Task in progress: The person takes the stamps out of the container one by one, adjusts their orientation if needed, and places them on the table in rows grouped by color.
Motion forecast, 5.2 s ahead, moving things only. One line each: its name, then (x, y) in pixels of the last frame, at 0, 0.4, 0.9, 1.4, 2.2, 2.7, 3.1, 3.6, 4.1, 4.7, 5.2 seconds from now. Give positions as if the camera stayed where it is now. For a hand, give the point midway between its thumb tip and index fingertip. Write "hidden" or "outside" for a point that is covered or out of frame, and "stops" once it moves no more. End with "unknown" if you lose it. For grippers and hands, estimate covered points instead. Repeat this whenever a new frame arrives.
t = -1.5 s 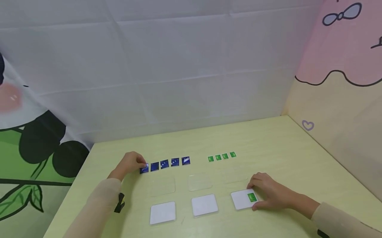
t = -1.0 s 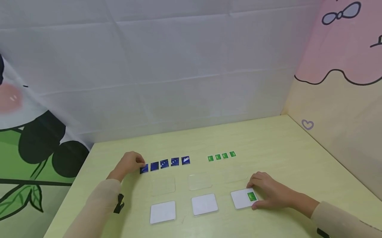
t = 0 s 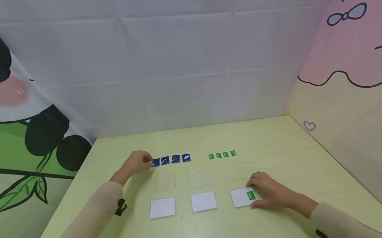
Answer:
left hand: (148, 163) (156, 164) (165, 167) (171, 171) (180, 174) (187, 176) (192, 178) (199, 179) (206, 182) (217, 184) (226, 188)

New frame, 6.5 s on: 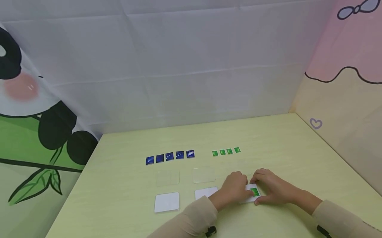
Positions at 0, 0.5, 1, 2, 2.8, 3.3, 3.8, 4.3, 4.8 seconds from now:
green stamp with white border: (255, 192) (255, 192) (256, 192) (249, 188) (246, 186) (245, 184) (245, 184) (243, 182) (241, 182)
left hand: (242, 190) (246, 190) (247, 190) (241, 187) (239, 187) (240, 185) (237, 183) (236, 180) (234, 179)

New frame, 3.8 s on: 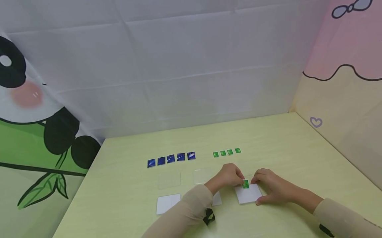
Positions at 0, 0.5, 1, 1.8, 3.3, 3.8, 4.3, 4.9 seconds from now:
green stamp with white border: (245, 184) (244, 182) (241, 181) (236, 182) (224, 174) (220, 171) (217, 166) (213, 160)
left hand: (238, 183) (237, 180) (234, 179) (229, 179) (217, 172) (213, 168) (210, 164) (206, 159)

